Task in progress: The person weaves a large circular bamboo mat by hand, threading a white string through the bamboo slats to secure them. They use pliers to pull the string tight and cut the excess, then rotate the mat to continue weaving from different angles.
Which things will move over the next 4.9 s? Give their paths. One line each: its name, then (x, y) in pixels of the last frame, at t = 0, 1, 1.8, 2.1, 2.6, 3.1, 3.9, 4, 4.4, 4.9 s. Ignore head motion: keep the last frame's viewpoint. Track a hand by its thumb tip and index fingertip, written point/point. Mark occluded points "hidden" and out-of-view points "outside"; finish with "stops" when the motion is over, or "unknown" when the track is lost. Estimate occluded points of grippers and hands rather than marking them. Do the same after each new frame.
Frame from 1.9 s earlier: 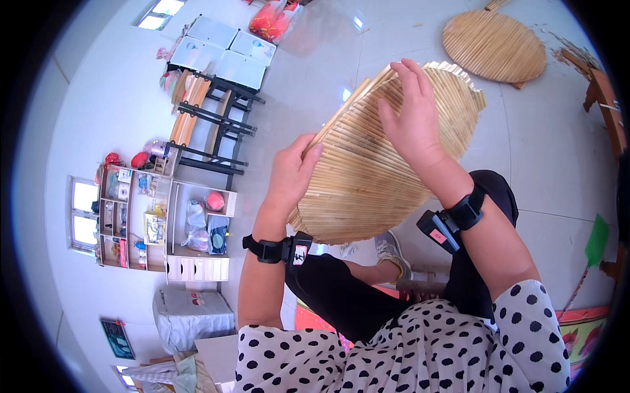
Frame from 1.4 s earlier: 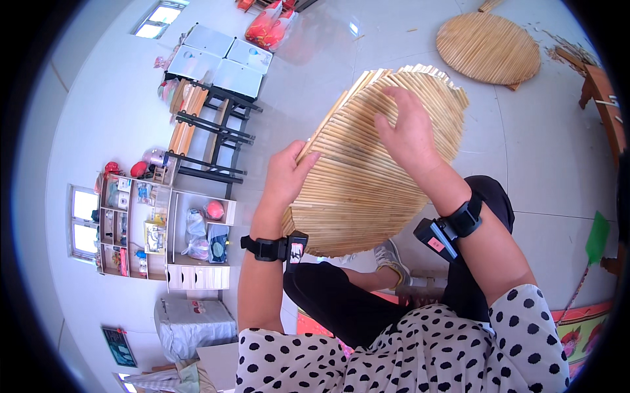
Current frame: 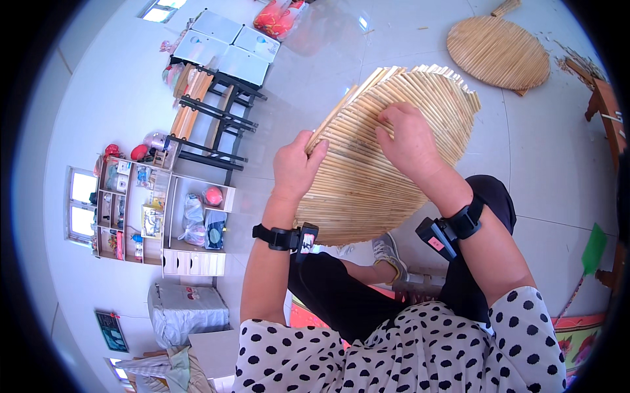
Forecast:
large round bamboo mat with untrimmed edges: (379, 159) (380, 159) (376, 159) (376, 159) (373, 160) (364, 170) (356, 179) (355, 180) (355, 180) (359, 174)
left hand: (327, 143)/(315, 141) (320, 143)/(315, 135) (300, 136)/(314, 140) (299, 136)/(314, 141) (314, 146)/(316, 148) (321, 148)/(322, 158) (311, 174)/(309, 179) (311, 173)/(309, 179) (310, 170)/(306, 178) (322, 170)/(310, 169)
right hand: (382, 129)/(384, 122) (381, 126)/(383, 122) (382, 122)/(383, 118) (383, 122)/(383, 117) (384, 105)/(383, 93) (361, 134)/(355, 110) (372, 124)/(364, 105) (372, 122)/(363, 104) (375, 121)/(366, 102) (377, 123)/(366, 100)

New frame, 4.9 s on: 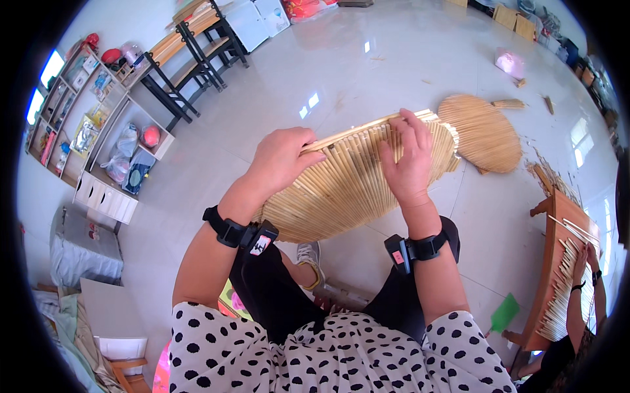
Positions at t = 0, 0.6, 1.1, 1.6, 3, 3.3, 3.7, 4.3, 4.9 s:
large round bamboo mat with untrimmed edges: (354, 177) (359, 171) (356, 171) (356, 172) (381, 166) (383, 161) (369, 160) (367, 157) (356, 159)
left hand: (322, 158)/(308, 151) (337, 145)/(325, 138) (334, 125)/(321, 135) (339, 137)/(327, 137) (373, 133)/(361, 118) (387, 131)/(380, 117) (350, 120)/(342, 111) (314, 111)/(303, 116) (296, 133)/(295, 113)
right hand: (389, 143)/(395, 121) (398, 141)/(406, 122) (392, 143)/(396, 123) (398, 139)/(401, 124) (432, 141)/(448, 140) (429, 142)/(448, 142) (433, 143)/(455, 139) (427, 138)/(462, 127) (400, 138)/(433, 108)

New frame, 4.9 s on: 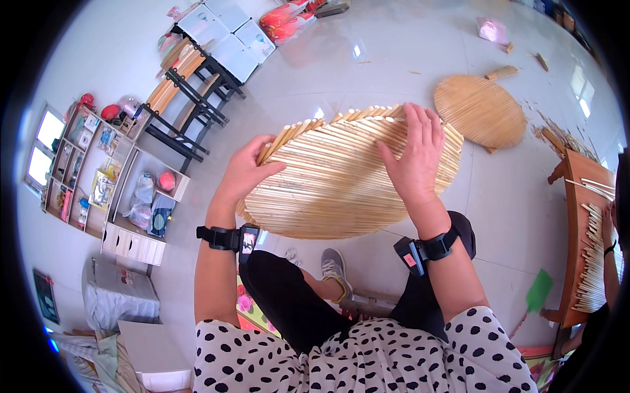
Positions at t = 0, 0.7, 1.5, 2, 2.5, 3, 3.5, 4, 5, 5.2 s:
large round bamboo mat with untrimmed edges: (345, 175) (348, 178) (348, 179) (345, 181) (344, 178) (350, 172) (349, 171) (349, 171) (327, 141) (302, 114)
left hand: (284, 162)/(280, 143) (325, 134)/(322, 132) (325, 142)/(319, 133) (327, 138)/(322, 133) (333, 122)/(327, 122) (329, 122)/(315, 126) (314, 122)/(303, 127) (299, 132)/(294, 126) (208, 149)/(210, 145) (168, 166)/(172, 161)
right hand: (384, 143)/(407, 105) (386, 141)/(405, 106) (394, 137)/(412, 105) (398, 136)/(417, 105) (386, 143)/(396, 119) (385, 148)/(390, 126) (368, 170)/(371, 161) (368, 182)/(374, 170) (376, 171)/(387, 149) (392, 143)/(417, 122)

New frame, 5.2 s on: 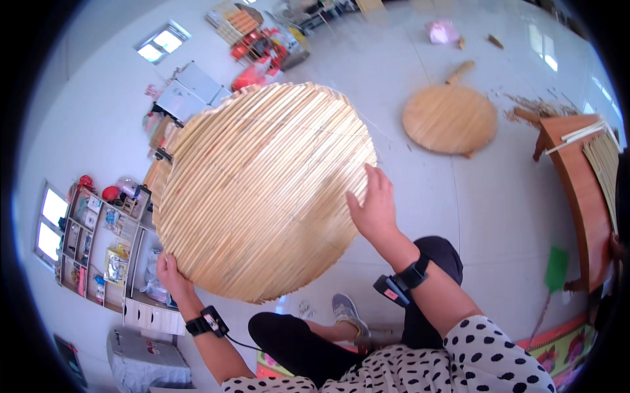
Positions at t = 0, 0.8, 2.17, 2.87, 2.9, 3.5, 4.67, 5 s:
large round bamboo mat with untrimmed edges: (264, 192) (223, 209) (235, 205) (241, 190) (239, 188) (248, 205) (271, 220) (271, 214)
left hand: (168, 252)/(171, 247) (158, 315)/(157, 298) (164, 296)/(168, 284) (159, 279)/(164, 270) (158, 280)/(162, 270) (190, 291)/(197, 281) (202, 282)/(211, 276) (204, 279)/(213, 273)
right hand: (351, 194)/(370, 166) (379, 162)/(385, 152) (359, 174)/(386, 153) (379, 172)/(403, 168) (379, 172)/(403, 168) (369, 152)/(348, 160) (361, 200)/(355, 161) (360, 220)/(353, 161)

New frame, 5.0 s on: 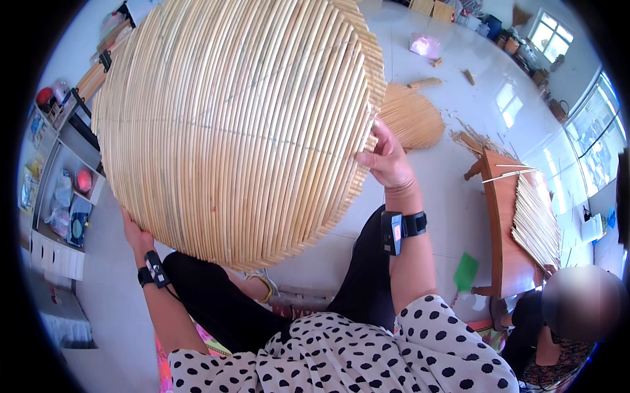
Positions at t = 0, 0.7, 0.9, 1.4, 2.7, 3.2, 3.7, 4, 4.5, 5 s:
large round bamboo mat with untrimmed edges: (236, 133) (229, 122) (233, 122) (226, 130) (230, 159) (225, 154) (222, 151) (225, 152) (224, 158) (227, 172)
left hand: (121, 204)/(130, 198) (120, 208)/(129, 201) (121, 208)/(130, 199) (118, 211)/(125, 201) (126, 204)/(132, 195) (120, 208)/(127, 196) (119, 208)/(127, 194) (119, 199)/(127, 190) (122, 195)/(127, 192) (130, 191)/(132, 186)
right hand: (355, 157)/(358, 107) (364, 153)/(350, 113) (353, 159)/(348, 113) (344, 151)/(343, 112) (348, 124)/(350, 116) (352, 122)/(356, 119) (352, 120)/(356, 118) (359, 118)/(357, 120) (368, 118)/(365, 122) (367, 130)/(363, 137)

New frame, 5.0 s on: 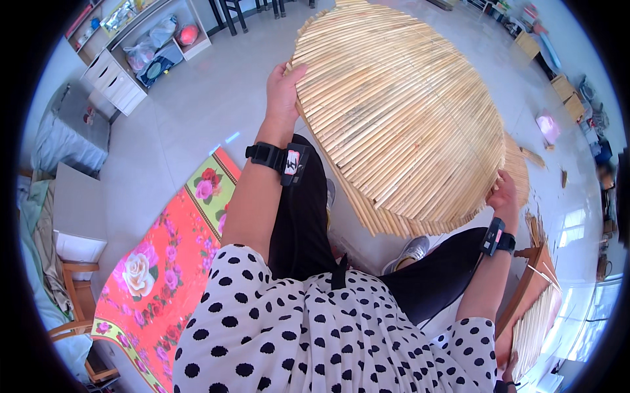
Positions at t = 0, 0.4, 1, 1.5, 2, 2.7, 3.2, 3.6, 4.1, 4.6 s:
large round bamboo mat with untrimmed edges: (399, 118) (384, 119) (357, 118) (368, 129) (388, 126) (406, 148) (437, 150) (427, 147) (418, 153) (437, 163)
left hand: (303, 64)/(300, 60) (307, 66)/(299, 62) (325, 79)/(310, 73) (348, 87)/(331, 78) (375, 106)/(358, 90) (415, 181)/(404, 150) (429, 243)/(442, 194) (412, 245)/(431, 193) (396, 227)/(414, 190) (406, 216)/(415, 197)
right hand: (500, 169)/(492, 170) (501, 181)/(503, 170) (482, 153)/(477, 152) (459, 141)/(453, 140) (416, 156)/(413, 154) (409, 177)/(417, 158) (436, 199)/(455, 186) (438, 189)/(455, 183) (441, 183)/(448, 187) (455, 193)/(460, 198)

